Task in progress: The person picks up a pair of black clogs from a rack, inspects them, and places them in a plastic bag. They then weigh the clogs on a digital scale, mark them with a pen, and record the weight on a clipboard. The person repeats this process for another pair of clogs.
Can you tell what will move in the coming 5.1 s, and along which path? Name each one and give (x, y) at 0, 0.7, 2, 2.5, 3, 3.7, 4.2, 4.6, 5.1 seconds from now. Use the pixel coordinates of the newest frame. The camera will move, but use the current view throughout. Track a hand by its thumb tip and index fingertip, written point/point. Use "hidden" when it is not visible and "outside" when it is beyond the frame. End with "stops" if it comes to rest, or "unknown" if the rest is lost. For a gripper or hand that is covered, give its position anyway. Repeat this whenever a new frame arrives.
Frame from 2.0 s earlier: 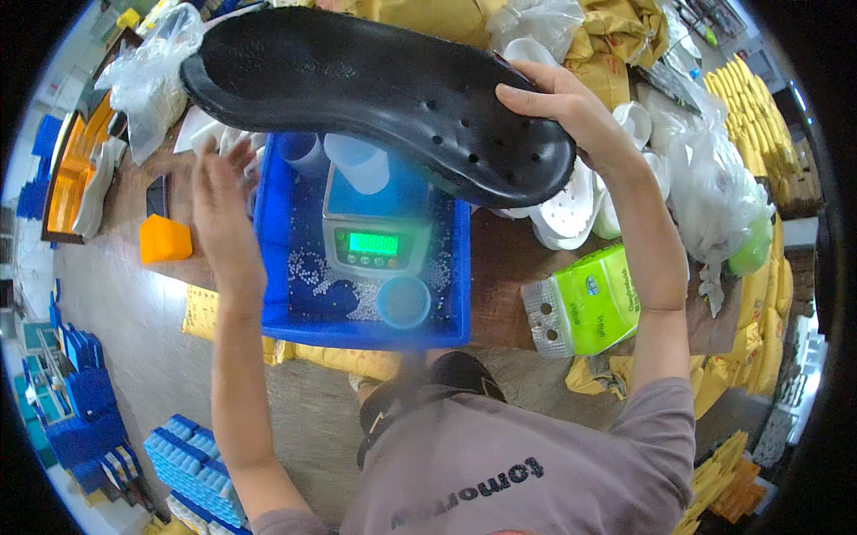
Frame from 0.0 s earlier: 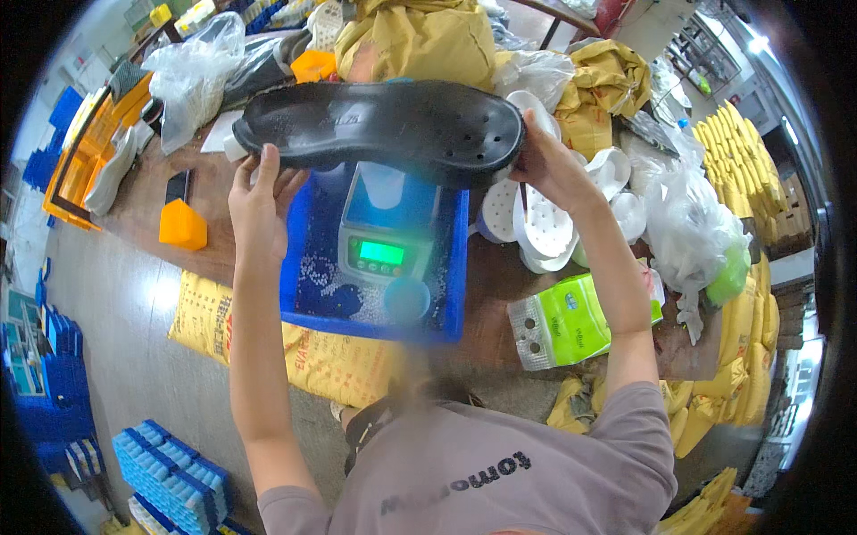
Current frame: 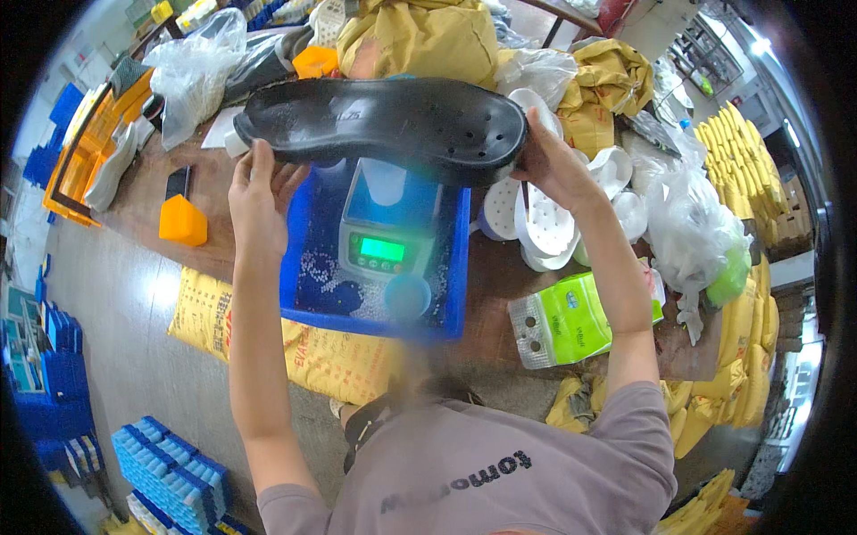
black clog: (382, 124) (392, 123) (387, 145) (388, 144) (388, 144) (366, 134) (299, 332) (237, 445) (179, 493)
red pencil: (525, 195) (528, 197) (523, 210) (581, 138) (608, 146) (560, 145) (439, 371) (199, 445) (144, 483)
left hand: (262, 143)/(269, 143) (253, 151)/(259, 147) (252, 161)/(277, 155) (259, 155)/(284, 157) (266, 149)/(291, 153) (262, 149)/(267, 141) (203, 353)/(249, 300) (189, 480)/(210, 429) (161, 525)/(159, 479)
right hand: (532, 110)/(493, 125) (550, 112)/(518, 118) (521, 127)/(497, 155) (586, 118)/(564, 102) (559, 112)/(541, 126) (507, 126)/(498, 108) (397, 360)/(385, 323) (187, 452)/(186, 447) (148, 498)/(147, 492)

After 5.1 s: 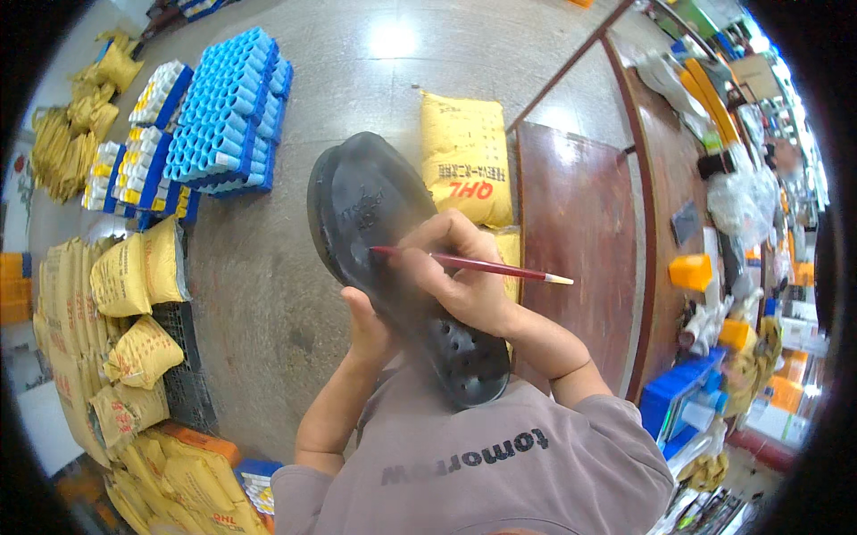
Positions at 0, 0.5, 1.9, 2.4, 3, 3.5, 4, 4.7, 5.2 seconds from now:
black clog: (402, 284) (357, 63) outside outside outside outside outside hidden hidden
red pencil: (471, 265) (407, 14) outside hidden hidden hidden hidden hidden hidden
left hand: (335, 291)/(420, 244) (303, 23)/(357, 39) outside unknown
right hand: (407, 253)/(415, 246) (367, 12)/(371, 10) outside outside outside outside outside unknown

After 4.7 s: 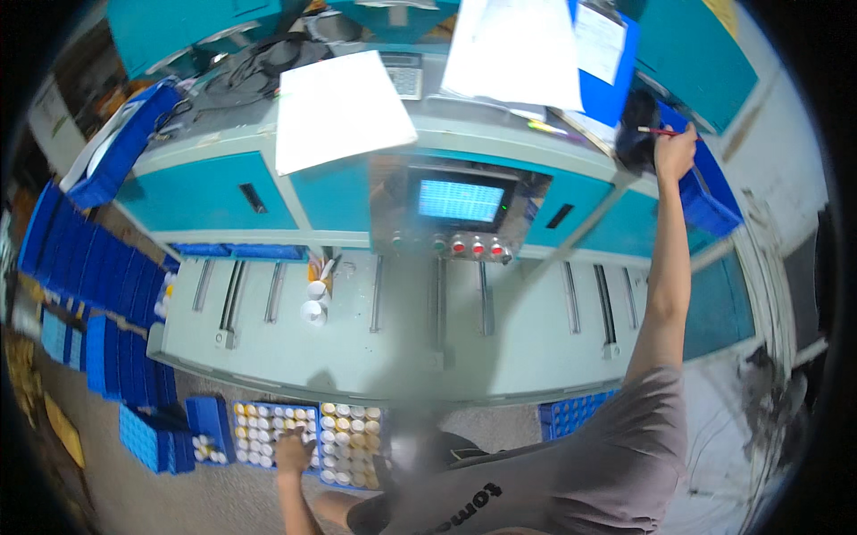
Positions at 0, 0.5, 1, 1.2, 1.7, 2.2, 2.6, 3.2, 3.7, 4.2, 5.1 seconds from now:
white ring-bound notebook: (341, 112) (341, 112) (341, 112) (341, 110) (347, 125) (351, 134) stops
multicolor pen with purple grip: (546, 128) (546, 128) (546, 128) (546, 128) (570, 115) (390, 187) (372, 192) (363, 206) (363, 206) (363, 205) (383, 180)
left hand: (316, 444)/(302, 429) (280, 390)/(263, 363) (267, 173)/(282, 179) (284, 150)/(300, 152) (322, 179)/(323, 174) (340, 201)/(332, 192) (345, 196)/(344, 200) stops

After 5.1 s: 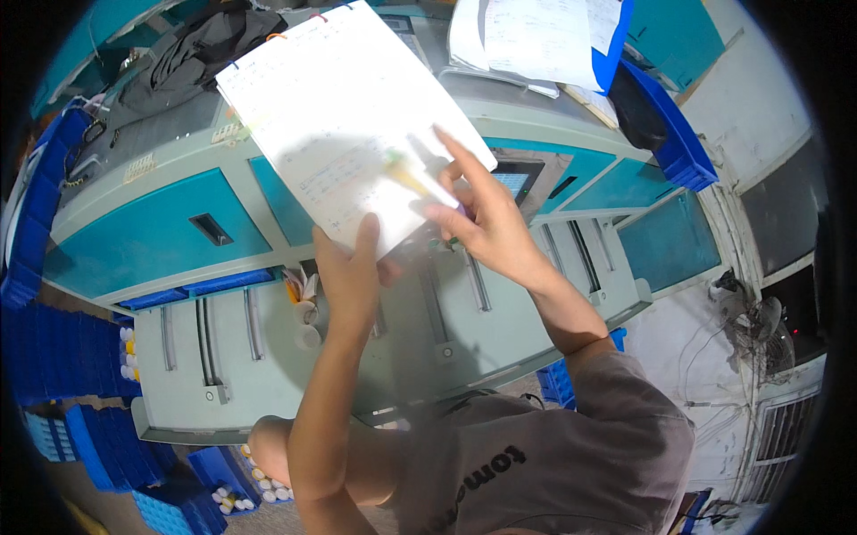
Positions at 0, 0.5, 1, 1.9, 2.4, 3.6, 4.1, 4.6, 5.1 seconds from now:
multicolor pen with purple grip: (426, 187) (468, 182) (475, 199) (424, 158) (427, 159) (421, 153) (421, 143) stops
right hand: (429, 208)/(422, 156) (471, 170)/(441, 193) (477, 179)/(450, 206) (367, 174)/(389, 172) (362, 174)/(384, 171) (360, 170)/(384, 168) (358, 166)/(383, 167) (364, 157)/(386, 162) (361, 166)/(384, 167)

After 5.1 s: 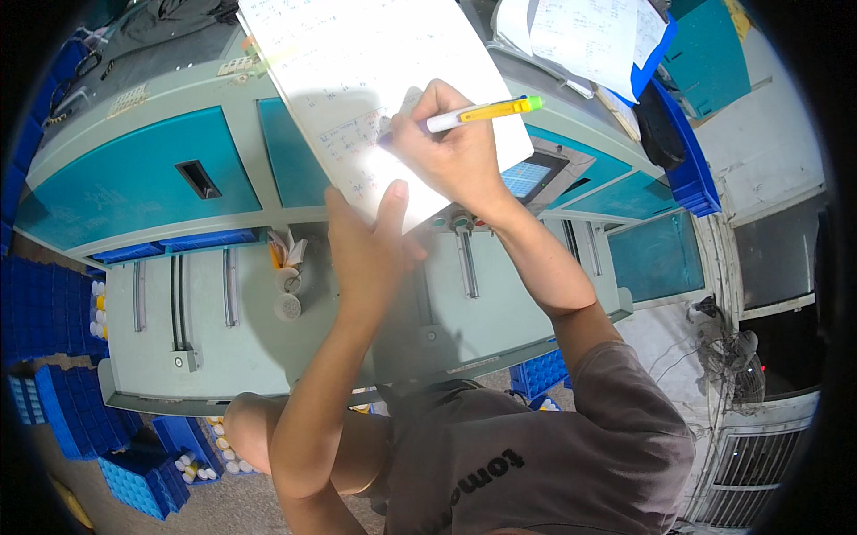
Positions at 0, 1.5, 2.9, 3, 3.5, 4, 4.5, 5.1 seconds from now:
multicolor pen with purple grip: (465, 118) (471, 153) (458, 163) (463, 172) (464, 169) (462, 170) (462, 170) (459, 162)
right hand: (391, 127)/(417, 133) (443, 166)/(432, 140) (444, 177)/(430, 146) (443, 178)/(431, 147) (444, 180)/(434, 147) (445, 182)/(433, 148) (454, 178)/(431, 145) (456, 175)/(434, 141)

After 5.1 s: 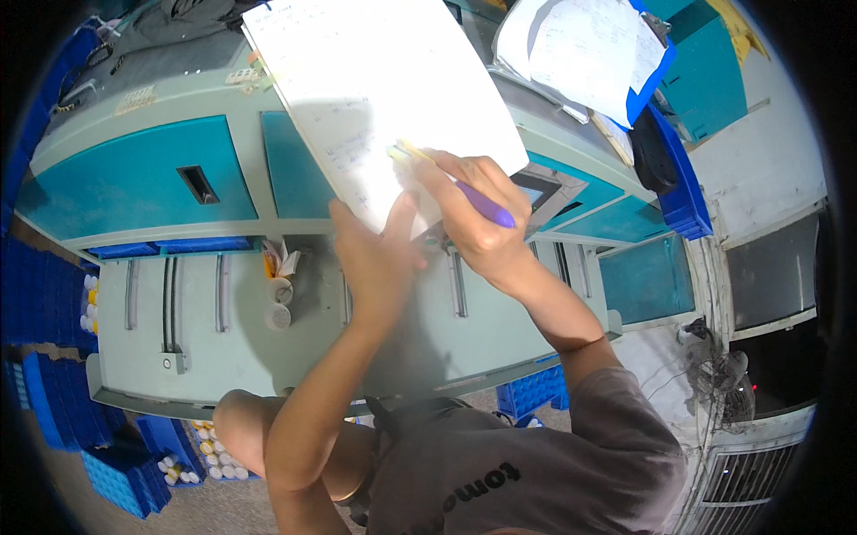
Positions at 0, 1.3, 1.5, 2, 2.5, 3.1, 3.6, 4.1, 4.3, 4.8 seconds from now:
white ring-bound notebook: (382, 103) (381, 92) (379, 95) (379, 100) (379, 101) (394, 96) (326, 60) (301, 59) stops
multicolor pen with purple grip: (453, 185) (483, 133) (474, 124) (473, 125) (473, 121) (566, 153) (574, 112) (554, 118) stops
clipboard with white sheets: (572, 53) (572, 53) (572, 53) (572, 53) (572, 53) (572, 53) (572, 53) (572, 53) (575, 37) (535, 19)
left hand: (411, 196)/(378, 199) (415, 190)/(378, 195) (417, 192)/(381, 197) (419, 192)/(385, 201) (419, 193)/(384, 201) (391, 182)/(355, 179) (288, 106)/(279, 132) (404, 228)/(390, 225) (460, 198)/(450, 183) (507, 87)/(489, 62)
right hand: (449, 197)/(429, 163) (428, 124)/(426, 131) (412, 122)/(433, 133) (405, 129)/(430, 136) (406, 128)/(430, 134) (514, 121)/(525, 119) (564, 133)/(571, 134) (561, 129)/(565, 121) (605, 101)/(592, 103) (576, 29)/(597, 42)

